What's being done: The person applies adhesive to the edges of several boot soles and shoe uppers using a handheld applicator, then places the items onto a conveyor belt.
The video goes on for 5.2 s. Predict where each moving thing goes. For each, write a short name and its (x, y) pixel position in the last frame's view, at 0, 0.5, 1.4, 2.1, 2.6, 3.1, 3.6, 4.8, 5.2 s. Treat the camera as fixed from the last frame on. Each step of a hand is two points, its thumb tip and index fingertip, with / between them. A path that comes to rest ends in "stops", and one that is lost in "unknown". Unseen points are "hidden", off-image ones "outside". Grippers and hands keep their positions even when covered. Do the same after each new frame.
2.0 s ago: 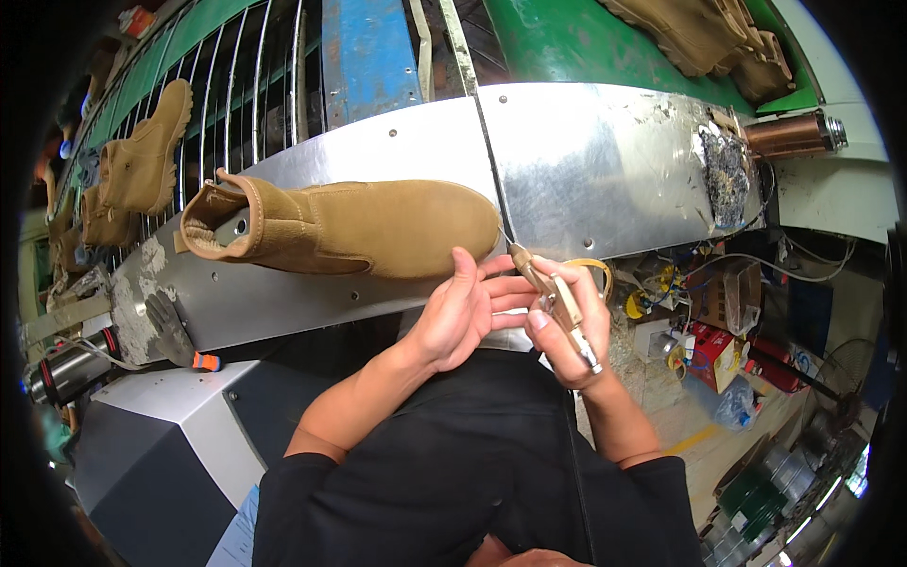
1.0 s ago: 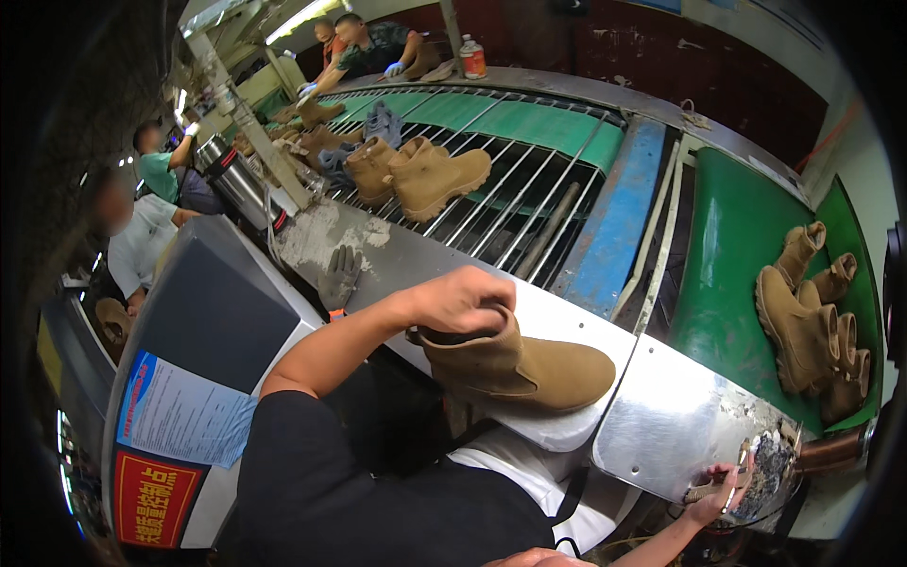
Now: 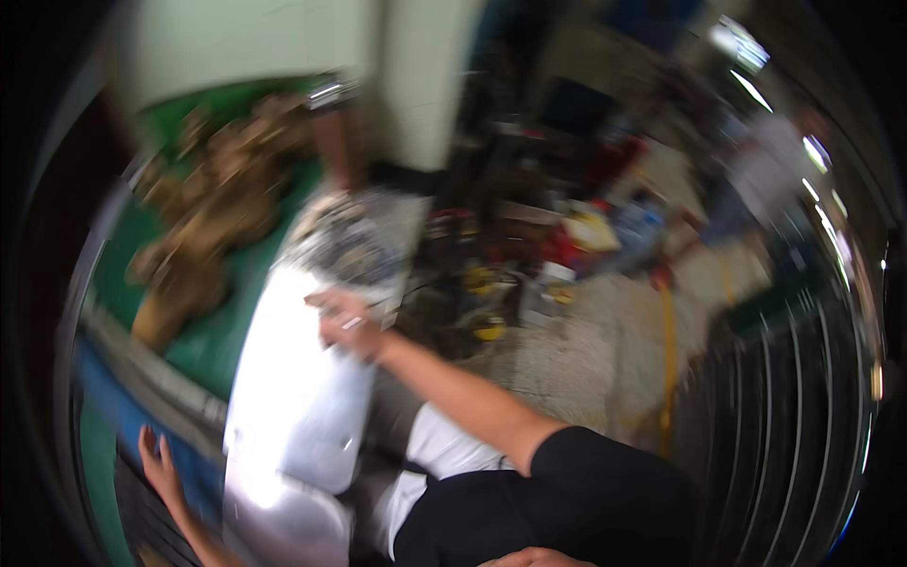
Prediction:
tan suede boot: outside outside (165, 566) (263, 563) outside outside (225, 546) (286, 560) (268, 534)
metal glue applicator gun: (340, 315) (367, 297) (361, 301) (351, 307) (369, 338) (225, 508) (295, 488) (314, 506) (331, 512)
left hand: (157, 438)/(143, 424) outside outside (271, 529)/(229, 514) outside/(155, 551) (185, 548)/(140, 508) (149, 541)/(127, 494) outside outside/(347, 552)
right hand: (321, 326)/(310, 304) (343, 294)/(335, 267) (345, 301)/(333, 274) (338, 311)/(329, 285) (346, 342)/(335, 321) (237, 532)/(190, 507) (303, 501)/(272, 487) (306, 519)/(281, 496) (326, 527)/(301, 508)

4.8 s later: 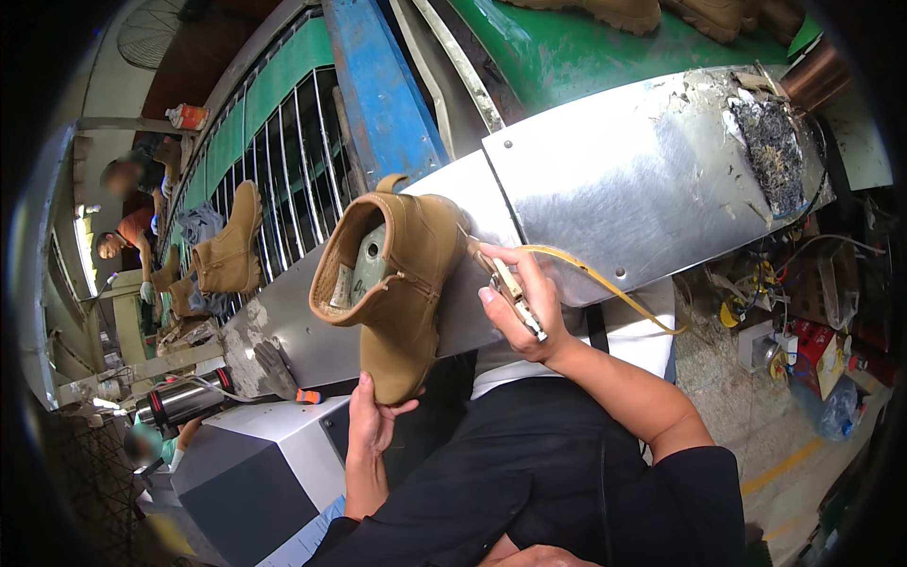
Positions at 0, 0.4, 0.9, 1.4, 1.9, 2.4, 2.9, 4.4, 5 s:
tan suede boot: (397, 291) (416, 261) (414, 277) (449, 264) (352, 340) (424, 296) outside outside outside
metal glue applicator gun: (510, 291) (517, 313) (607, 319) (606, 326) (703, 244) (750, 199) (744, 197) (748, 211) (753, 202)
left hand: (361, 371)/(390, 358) (412, 350)/(467, 344) (486, 317)/(557, 332) (545, 262)/(606, 276) (398, 416)/(386, 360) (348, 299)/(353, 291) outside outside/(402, 0) outside
right hand: (486, 294)/(487, 249) (495, 320)/(490, 277) (583, 332)/(569, 299) (589, 340)/(597, 286) (696, 251)/(693, 201) (740, 190)/(742, 154) (738, 194)/(741, 160) (740, 205)/(751, 182) (742, 192)/(753, 163)

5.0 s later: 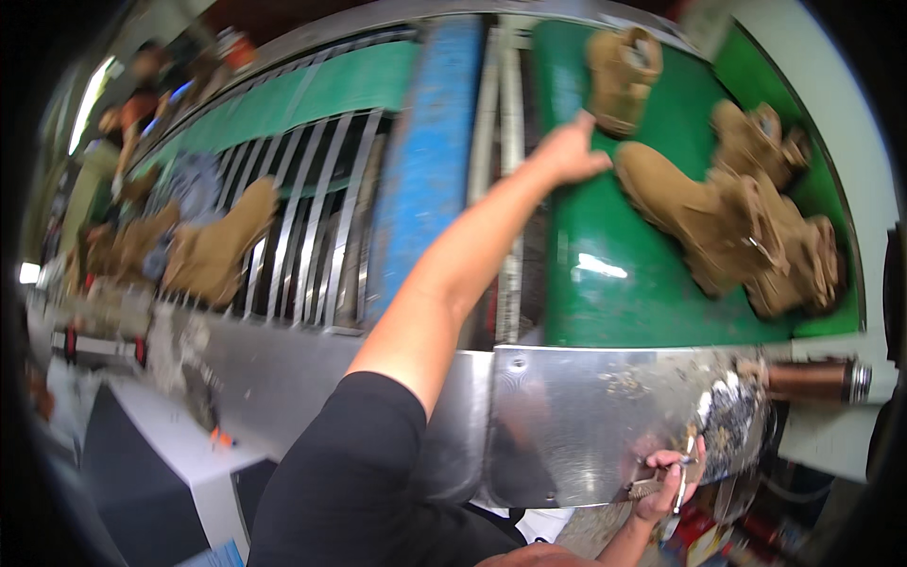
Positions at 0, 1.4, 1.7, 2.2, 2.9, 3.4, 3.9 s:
tan suede boot: (220, 248) (289, 364) (283, 470) (385, 505) (383, 467) (383, 425) (358, 350)
metal glue applicator gun: (682, 471) (690, 453) (690, 453) (624, 498) (494, 495) (490, 489) (487, 479)
left hand: (601, 161)/(583, 116) (391, 352)/(383, 307) (355, 454)/(312, 439) (348, 486)/(306, 414) (354, 426)/(339, 322) (293, 358)/(313, 252) (248, 323)/(270, 314)
right hand: (678, 466)/(701, 437) (683, 442)/(704, 413) (688, 449)/(712, 424) (617, 493)/(633, 460) (456, 497)/(463, 453) (475, 497)/(476, 466) (469, 482)/(471, 448)

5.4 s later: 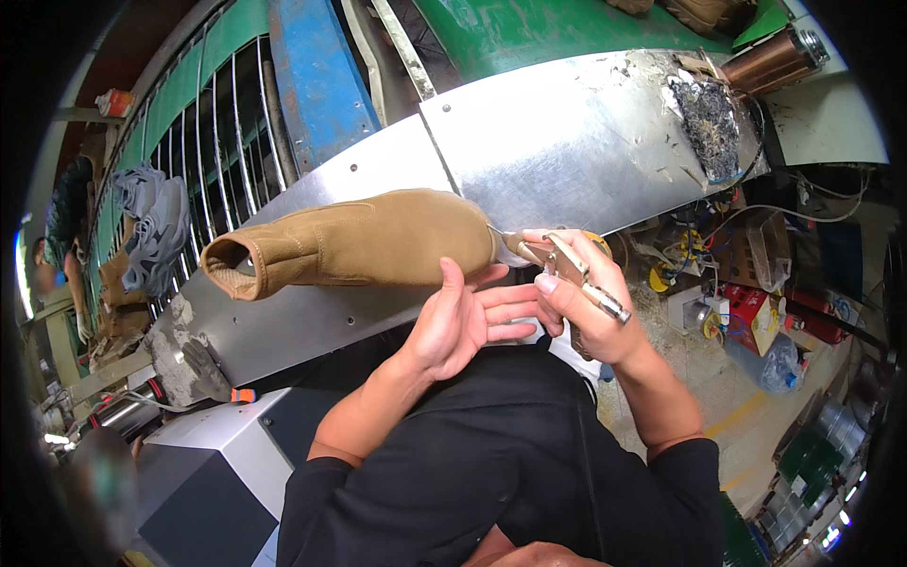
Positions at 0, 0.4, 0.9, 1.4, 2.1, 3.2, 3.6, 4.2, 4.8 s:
tan suede boot: (354, 244) (365, 249) (379, 253) (390, 162) outside stops
metal glue applicator gun: (570, 269) (540, 302) (659, 188) (683, 150) (695, 168) (703, 174) stops
gray sneaker: (156, 241) (156, 241) (156, 241) (156, 241) (156, 241) (195, 211) (205, 210) (190, 191) (192, 196)
gray sneaker: (135, 191) (135, 191) (135, 191) (135, 191) (135, 191) (135, 191) (135, 191) (157, 150) (162, 156)
left hand: (441, 254)/(513, 271) (452, 226)/(528, 241) (244, 391)/(230, 330) (284, 116)/(307, 112) (412, 133)/(406, 112) (158, 184)/(153, 207) (159, 190)/(166, 187) (142, 192)/(144, 171) (149, 186)/(148, 176)
right hand: (545, 284)/(529, 249) (521, 314)/(528, 265) (651, 195)/(644, 154) (672, 143)/(674, 117) (688, 149)/(692, 123) (706, 149)/(709, 129) (705, 152)/(712, 132) (706, 159)/(713, 136) (698, 157)/(707, 135)

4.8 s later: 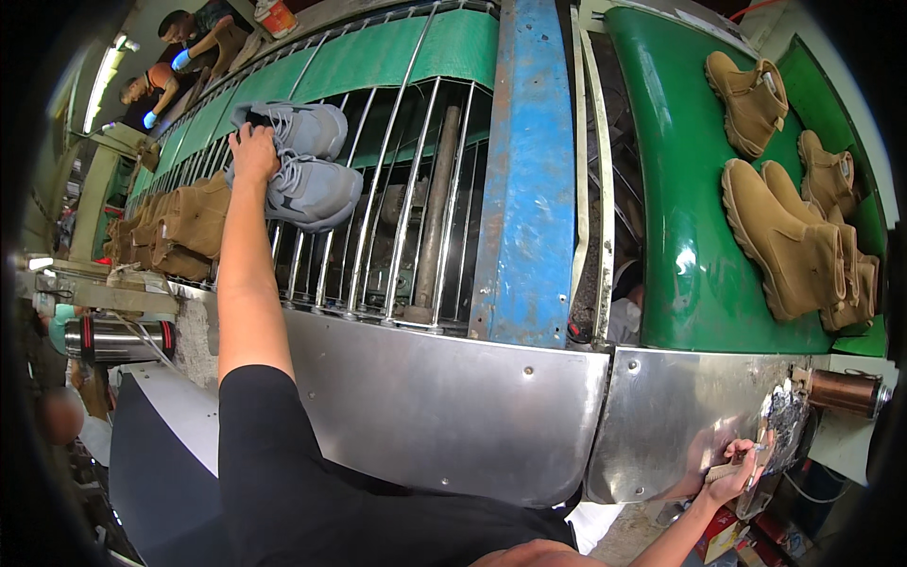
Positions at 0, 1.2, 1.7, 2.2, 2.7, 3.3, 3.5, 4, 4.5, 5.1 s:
metal glue applicator gun: (744, 462) (747, 444) (747, 445) (748, 450) (746, 457) (750, 453) (751, 448) stops
gray sneaker: (305, 191) (429, 352) (437, 362) (461, 364) (450, 368) (508, 360) (525, 358) (540, 341) stops
gray sneaker: (295, 129) (370, 375) (370, 430) (405, 449) (403, 440) (464, 465) (486, 485) (492, 481) (490, 470) (468, 445)
left hand: (265, 149)/(268, 135) (354, 406)/(334, 368) (355, 433)/(343, 430) (406, 439)/(381, 436) (376, 419)/(365, 437) (426, 464)/(439, 413) (453, 475)/(483, 435) (473, 461)/(505, 445) (479, 458)/(503, 443) (513, 425)/(497, 441)

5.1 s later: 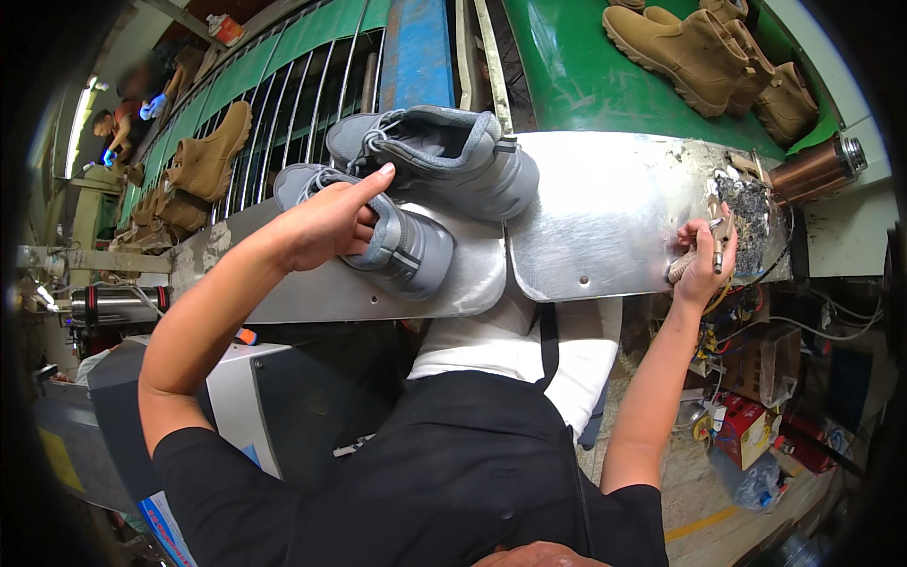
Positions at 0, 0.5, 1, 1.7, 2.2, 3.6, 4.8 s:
metal glue applicator gun: (714, 238) (712, 238) (716, 241) (724, 249) (668, 206) (654, 209) (654, 209)
gray sneaker: (439, 159) (439, 159) (463, 186) (463, 187) (474, 178) (485, 178) (477, 170)
left hand: (392, 168)/(402, 219) (369, 190)/(403, 140) (487, 206)/(488, 192) (513, 202)/(516, 188) (533, 182)/(529, 173) (534, 165)/(536, 156) (542, 167)/(535, 166)
right hand: (704, 226)/(717, 205) (704, 226)/(718, 204) (706, 226)/(719, 206) (711, 232)/(725, 213) (663, 216)/(674, 172) (830, 298)/(840, 299) (879, 346)/(877, 339)

